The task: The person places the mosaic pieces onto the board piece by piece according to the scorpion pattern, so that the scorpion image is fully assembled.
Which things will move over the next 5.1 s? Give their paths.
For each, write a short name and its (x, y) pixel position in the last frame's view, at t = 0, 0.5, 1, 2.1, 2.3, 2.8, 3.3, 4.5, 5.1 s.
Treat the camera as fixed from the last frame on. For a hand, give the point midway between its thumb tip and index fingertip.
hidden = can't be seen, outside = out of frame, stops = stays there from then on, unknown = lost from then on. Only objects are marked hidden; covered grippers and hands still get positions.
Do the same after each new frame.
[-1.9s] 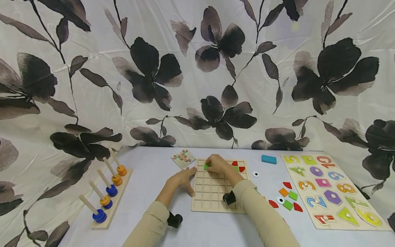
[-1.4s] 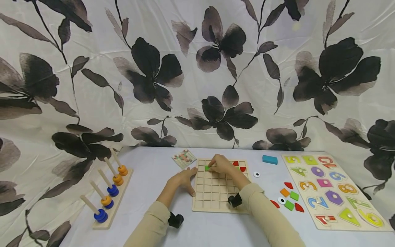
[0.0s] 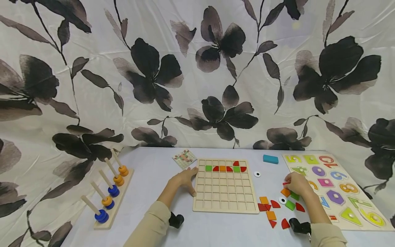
red quarter-circle tile: (286, 185) (265, 174) (225, 164) (201, 166) stops
right hand: (278, 183) (257, 173) (219, 160) (196, 163) (196, 164) (195, 165) stops

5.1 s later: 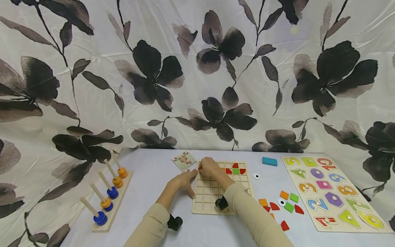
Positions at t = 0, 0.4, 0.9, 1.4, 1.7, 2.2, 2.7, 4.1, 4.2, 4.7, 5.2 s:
right hand: (194, 170) (195, 169) (218, 166) (252, 176) (264, 186) (262, 196) (254, 202) (267, 201) (265, 203) stops

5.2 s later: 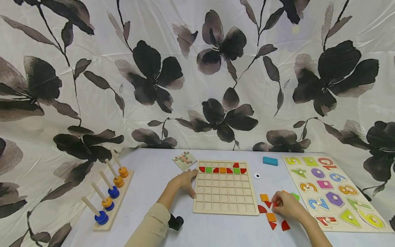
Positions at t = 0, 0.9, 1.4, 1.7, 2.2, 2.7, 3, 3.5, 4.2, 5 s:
red quarter-circle tile: (276, 204) (231, 163) (216, 159) (209, 161) (207, 164) stops
round white eye piece: (257, 176) (257, 176) (257, 176) (257, 176) (257, 176) (257, 176) (257, 176) (257, 176) (256, 175) (252, 168)
right hand: (265, 205) (224, 162) (209, 158) (204, 159) (202, 162) (202, 163) (212, 159) (250, 167) (251, 175) (245, 166)

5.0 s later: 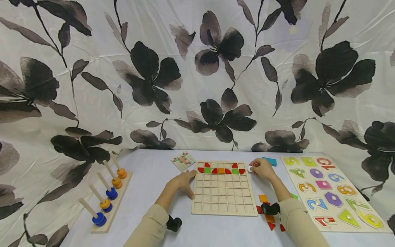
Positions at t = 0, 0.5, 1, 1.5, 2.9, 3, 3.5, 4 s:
round white eye piece: (251, 169) (230, 164) stops
right hand: (243, 167) (226, 161) (222, 161) (221, 164) (278, 198) (278, 200) (275, 205) (275, 206)

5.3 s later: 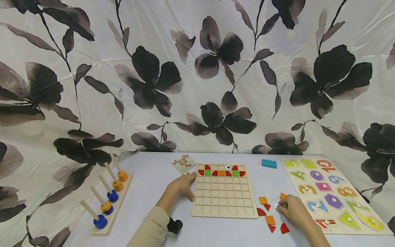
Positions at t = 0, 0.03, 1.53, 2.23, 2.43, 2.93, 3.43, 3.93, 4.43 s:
round white eye piece: (278, 206) (278, 206) (246, 166) (217, 163) (215, 166) stops
right hand: (270, 205) (271, 205) (240, 163) (211, 161) (209, 163) (208, 165) (207, 166) (215, 160) (247, 176)

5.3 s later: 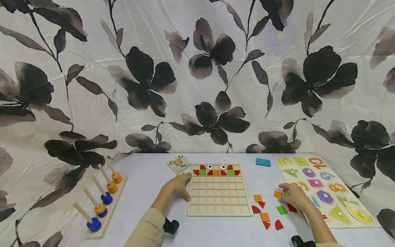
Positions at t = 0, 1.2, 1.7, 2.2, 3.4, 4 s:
green square tile: (286, 195) (282, 195) (278, 194) (274, 190) (266, 180) (229, 178)
orange square tile: (278, 194) (274, 193) (270, 192) (268, 190) stops
right hand: (272, 191) (274, 195) (269, 194) (267, 190) (260, 178) (223, 173)

